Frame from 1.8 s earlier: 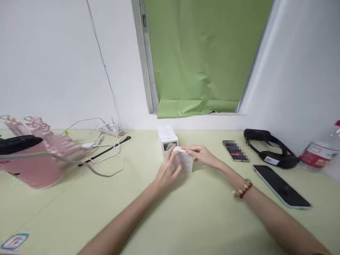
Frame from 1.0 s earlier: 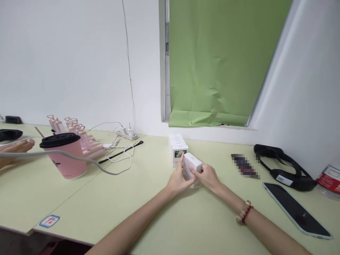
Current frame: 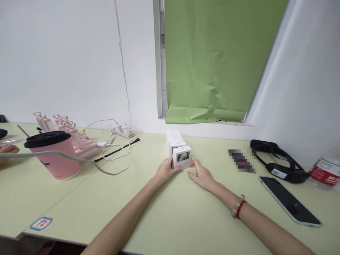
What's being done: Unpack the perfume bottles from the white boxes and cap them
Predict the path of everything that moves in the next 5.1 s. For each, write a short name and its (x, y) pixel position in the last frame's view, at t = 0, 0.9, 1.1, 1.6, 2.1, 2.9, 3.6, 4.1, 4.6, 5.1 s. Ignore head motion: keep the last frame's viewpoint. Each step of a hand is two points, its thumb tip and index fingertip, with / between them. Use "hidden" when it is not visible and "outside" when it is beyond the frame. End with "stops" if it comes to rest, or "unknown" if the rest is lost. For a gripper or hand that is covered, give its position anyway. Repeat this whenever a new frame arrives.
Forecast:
white perfume box with flower picture: (182, 158) (186, 162) (183, 165) (184, 167) (183, 164) (175, 157) (180, 156) (171, 155) (166, 155) (165, 154)
left hand: (183, 168)/(178, 161) (185, 160)/(182, 152) (178, 157)/(177, 153) (178, 155)/(178, 153) (180, 160)/(179, 153) (175, 163)/(169, 150) (178, 162)/(169, 149) (168, 154)/(167, 146) (161, 152)/(156, 145) (168, 157)/(162, 151)
right hand: (190, 172)/(190, 156) (189, 167)/(196, 151) (185, 182)/(189, 154) (185, 183)/(191, 153) (188, 172)/(192, 155) (177, 164)/(179, 152) (177, 167)/(177, 158) (168, 166)/(171, 153) (173, 157)/(175, 147) (196, 152)/(202, 147)

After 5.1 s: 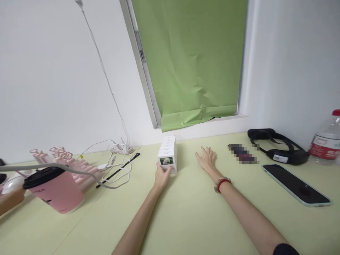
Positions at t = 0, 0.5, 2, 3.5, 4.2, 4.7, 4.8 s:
white perfume box with flower picture: (167, 163) (168, 164) (167, 163) (188, 173) stops
left hand: (170, 166)/(164, 161) (175, 167)/(158, 157) (176, 167)/(157, 156) (188, 176)/(191, 164) (198, 183)/(200, 170) (200, 183)/(200, 167) (200, 184)/(199, 167)
right hand: (197, 154)/(202, 148) (194, 159)/(194, 153) (183, 176)/(186, 180) (196, 175)/(195, 174) (196, 173)/(196, 179) (201, 174)/(197, 180) (201, 175)/(197, 178)

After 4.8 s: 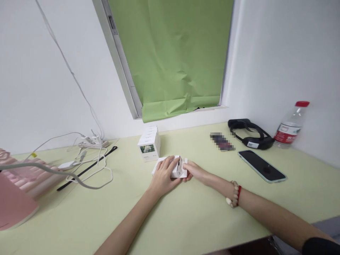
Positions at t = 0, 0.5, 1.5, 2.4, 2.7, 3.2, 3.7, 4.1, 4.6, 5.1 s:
round glass perfume bottle: hidden hidden hidden hidden (180, 165) (186, 162) (188, 163) (188, 163) (187, 163) (190, 160)
left hand: (180, 176)/(181, 159) (180, 170)/(182, 170) (179, 175)/(172, 158) (183, 183)/(178, 161) (181, 177)/(172, 160) (182, 175)/(172, 159) (182, 175)/(172, 159) (182, 175)/(171, 159) (181, 174)/(170, 159) (180, 173)/(170, 158)
right hand: (182, 167)/(178, 171) (187, 164)/(184, 151) (184, 172)/(182, 163) (180, 174)/(180, 171) (185, 166)/(184, 163) (195, 149)/(193, 151) (195, 147)/(195, 150) (196, 147)/(195, 151) (192, 153)/(194, 151) (195, 151)/(197, 149)

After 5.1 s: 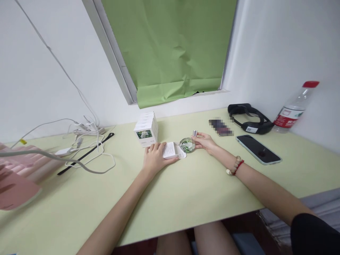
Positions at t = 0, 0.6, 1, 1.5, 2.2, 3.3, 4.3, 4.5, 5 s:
round glass perfume bottle: (187, 145) (190, 143) (194, 140) (194, 140) (190, 142) stops
silver perfume cap: (195, 133) (198, 132) (199, 128) (193, 129) (194, 129) (201, 130) (200, 133) (201, 134) (197, 134)
right hand: (191, 137)/(194, 135) (194, 135)/(196, 133) (196, 130)/(199, 126) (194, 132)/(192, 128) (189, 135)/(188, 130) (197, 133)/(197, 133) (201, 138)/(200, 134) (200, 138)/(198, 135) (197, 137)/(196, 136)

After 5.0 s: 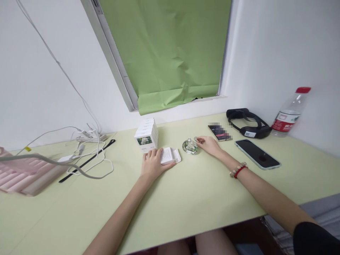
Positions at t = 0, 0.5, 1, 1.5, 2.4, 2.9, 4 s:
white perfume box with flower picture: (162, 157) (162, 156) (156, 157) stops
silver perfume cap: (197, 140) (204, 137) (204, 134) (205, 134) hidden hidden hidden
left hand: (174, 162)/(164, 150) (173, 162)/(163, 150) (167, 156)/(168, 152) (171, 161)/(176, 158) stops
right hand: (197, 143)/(196, 141) (202, 138)/(204, 141) (203, 137)/(203, 136) (203, 136)/(203, 135) (189, 148)/(190, 140) (195, 149)/(197, 143) (199, 141)/(198, 140)

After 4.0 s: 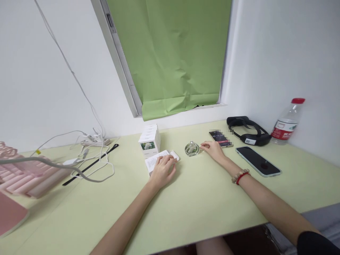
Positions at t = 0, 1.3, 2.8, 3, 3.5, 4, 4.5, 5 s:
white perfume box with flower picture: (158, 162) (160, 163) (162, 155) (169, 152) (169, 150) (169, 151) (174, 143) (173, 133)
white cardboard box insert: hidden (176, 159) (188, 178) (187, 178) (187, 179) (187, 179) (185, 179) (184, 178)
left hand: (173, 165)/(178, 163) (178, 167)/(169, 154) (165, 157)/(158, 150) (170, 162)/(163, 153) (170, 160)/(165, 163) (171, 161)/(163, 157) (174, 155)/(167, 157) (173, 142)/(169, 144)
right hand: (201, 147)/(200, 146) (183, 160)/(180, 158) (202, 172)/(206, 175) (200, 168)/(208, 174) (199, 172)/(209, 176) (199, 173)/(208, 177) (196, 171)/(207, 177) (195, 172)/(204, 176)

